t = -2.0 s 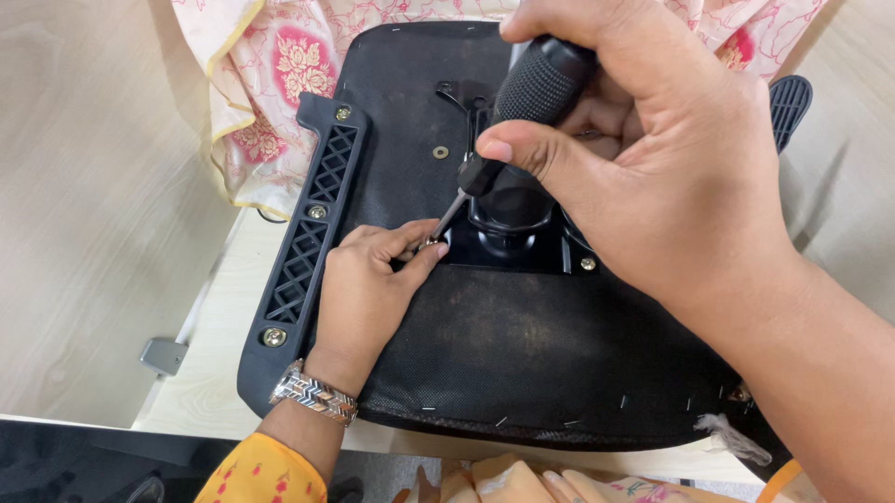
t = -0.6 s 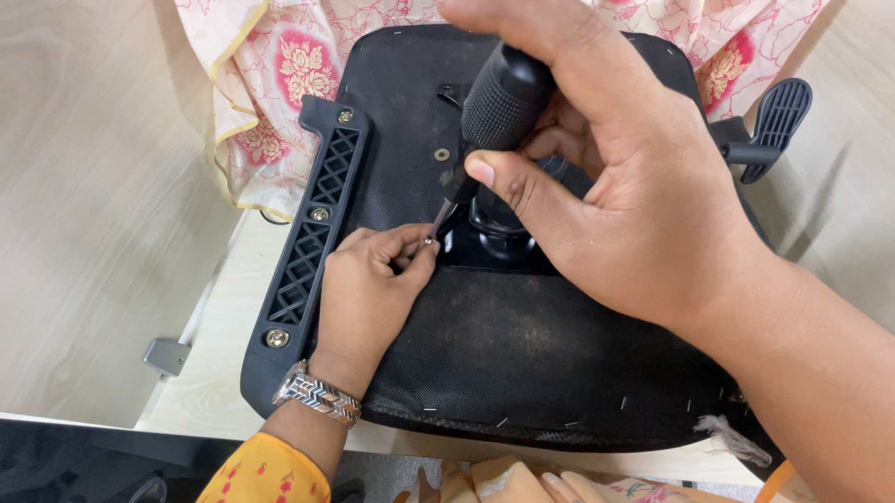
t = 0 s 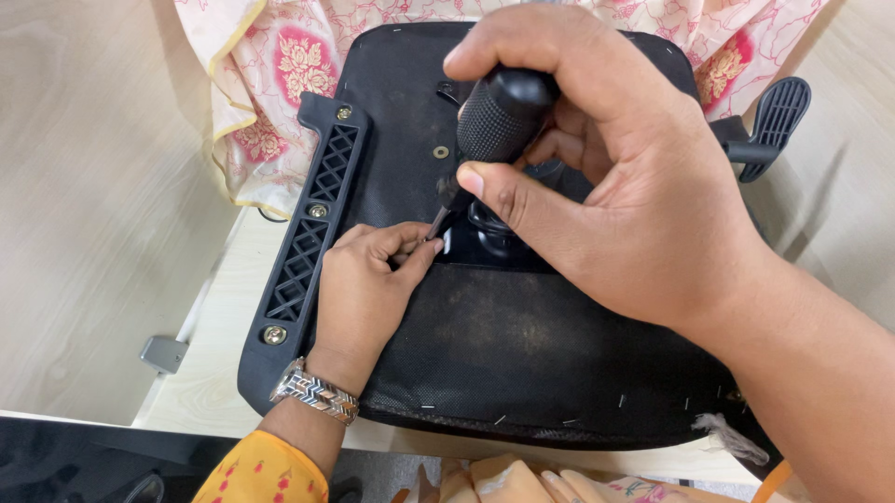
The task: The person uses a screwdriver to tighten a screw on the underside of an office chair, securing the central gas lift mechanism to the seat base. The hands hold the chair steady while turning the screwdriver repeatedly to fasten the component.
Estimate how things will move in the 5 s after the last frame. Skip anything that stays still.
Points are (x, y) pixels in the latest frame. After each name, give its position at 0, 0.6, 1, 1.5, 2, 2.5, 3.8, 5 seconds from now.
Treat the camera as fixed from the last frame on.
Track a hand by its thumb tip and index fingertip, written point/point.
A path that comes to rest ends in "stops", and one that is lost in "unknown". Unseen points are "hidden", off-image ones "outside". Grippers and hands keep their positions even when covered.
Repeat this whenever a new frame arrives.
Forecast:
black-handled screwdriver: (484, 145) (486, 122) (487, 134) (502, 150) (519, 119) (510, 130) (507, 123) (498, 132)
right hand: (468, 177)/(464, 65) (482, 150)/(485, 3) (486, 168)/(482, 18) (474, 185)/(507, 71) (500, 135)/(525, 38) (488, 157)/(494, 54) (485, 156)/(490, 74) (472, 167)/(480, 59)

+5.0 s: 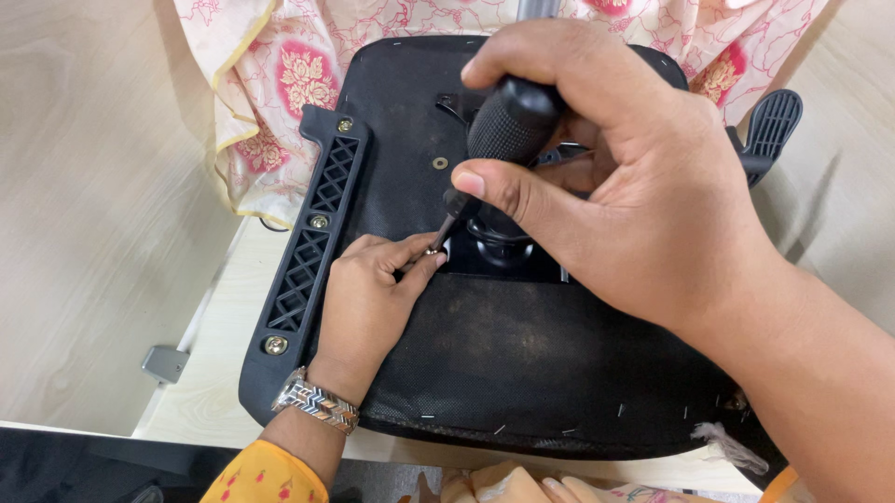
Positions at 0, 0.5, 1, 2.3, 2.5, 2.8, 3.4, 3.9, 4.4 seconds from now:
black-handled screwdriver: (495, 144) (498, 148) (498, 151) (497, 136) (506, 142) (527, 136) (502, 144) (520, 147) (517, 155)
right hand: (470, 178)/(477, 74) (504, 182)/(472, 26) (472, 189)/(472, 54) (508, 170)/(508, 41) (483, 173)/(507, 53) (488, 156)/(538, 69) (506, 175)/(509, 30) (513, 183)/(527, 14) (495, 192)/(519, 63)

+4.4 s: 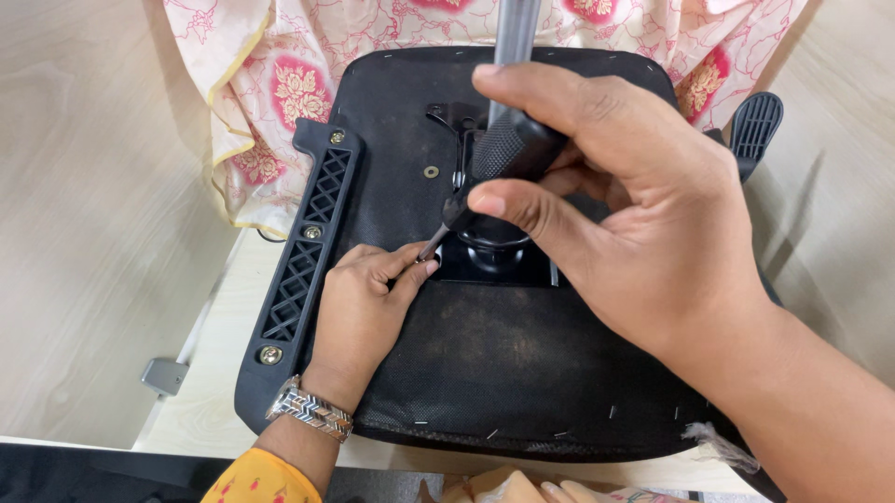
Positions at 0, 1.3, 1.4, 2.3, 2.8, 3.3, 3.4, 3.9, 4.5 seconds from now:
right hand: (478, 198)/(497, 75) (463, 182)/(481, 96) (470, 177)/(488, 100) (498, 182)/(496, 78) (475, 205)/(486, 64) (472, 217)/(506, 57) (472, 212)/(484, 91) (480, 201)/(512, 63) (491, 186)/(497, 89)

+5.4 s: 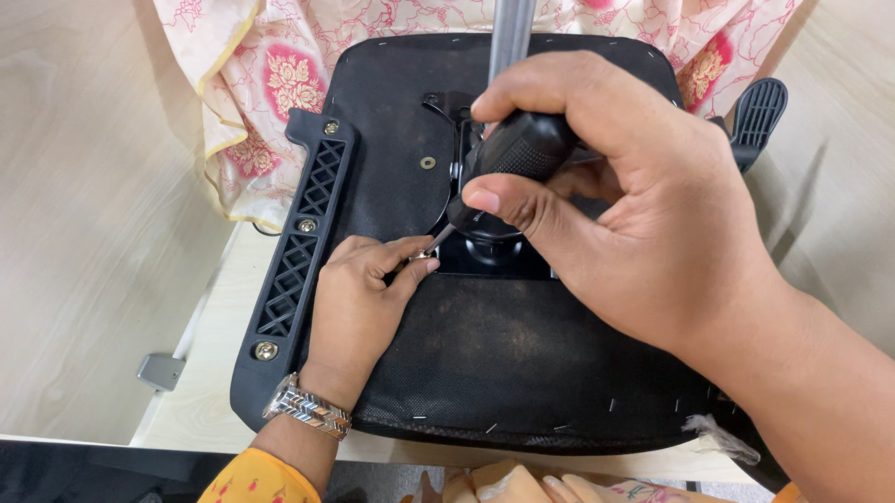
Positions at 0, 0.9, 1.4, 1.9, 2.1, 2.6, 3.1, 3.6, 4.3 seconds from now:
black-handled screwdriver: (506, 161) (522, 161) (517, 180) (537, 172) (529, 176) (536, 169) (529, 173) (520, 167) (514, 181)
right hand: (475, 198)/(493, 114) (471, 193)/(501, 119) (484, 208)/(537, 139) (490, 182)/(527, 149) (495, 192)/(519, 152) (502, 193)/(558, 142) (500, 188)/(534, 146) (470, 184)/(522, 132) (483, 212)/(523, 108)

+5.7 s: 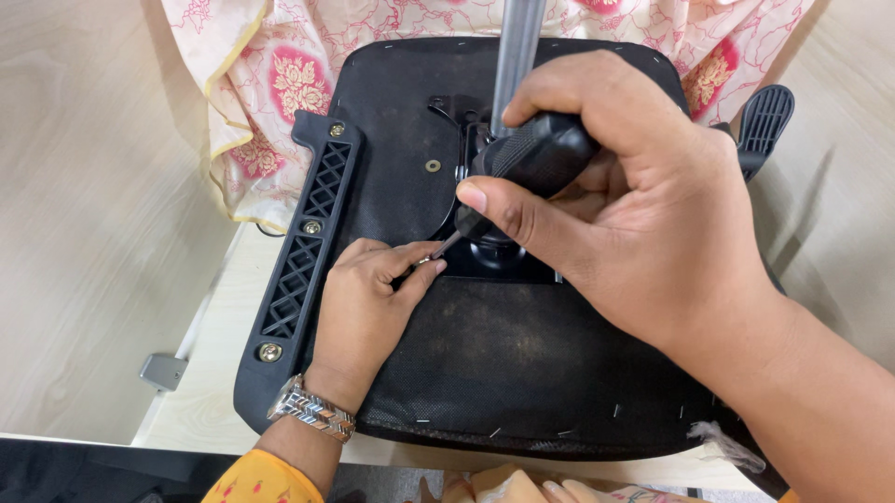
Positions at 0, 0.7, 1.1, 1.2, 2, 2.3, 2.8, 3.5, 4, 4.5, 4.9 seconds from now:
black-handled screwdriver: (512, 165) (511, 151) (502, 156) (501, 155) (502, 142) (488, 161) (507, 147) (496, 157) (521, 139) (559, 142) (500, 126)
right hand: (490, 194)/(516, 118) (495, 187)/(504, 58) (487, 184)/(520, 35) (479, 192)/(507, 53) (494, 179)/(497, 52) (481, 204)/(477, 82) (503, 183)/(521, 66) (491, 189)/(492, 89) (513, 160)/(529, 61) (594, 95)/(631, 41) (542, 87)/(583, 21)

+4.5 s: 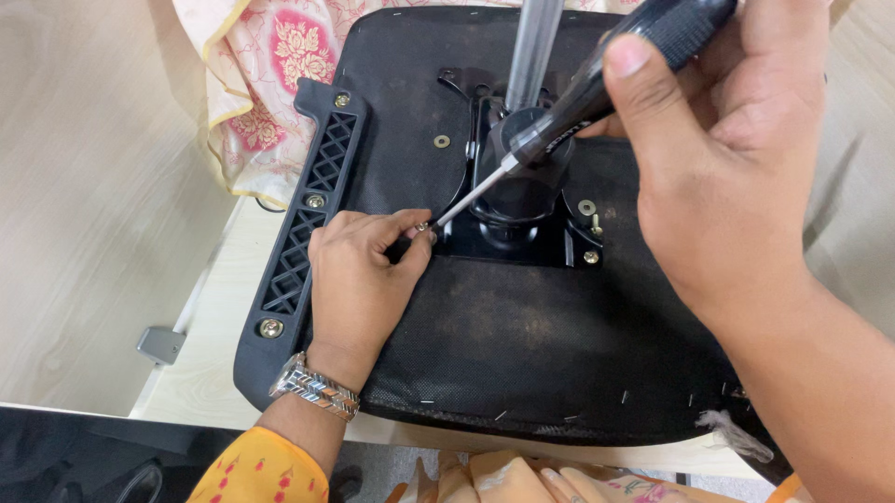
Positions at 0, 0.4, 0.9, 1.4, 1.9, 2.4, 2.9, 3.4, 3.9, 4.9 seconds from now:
black-handled screwdriver: (576, 109) (513, 93) (518, 48) (508, 61) (501, 85) (492, 105) (484, 105) (475, 105) (474, 106) (494, 128)
right hand: (618, 56)/outside (560, 50)/outside (500, 71)/outside (494, 82)/(536, 4) (530, 10)/(554, 9) (503, 38)/(536, 11) (493, 48)/(520, 25) (476, 42)/(507, 12) (471, 70)/outside (458, 179)/(465, 33)

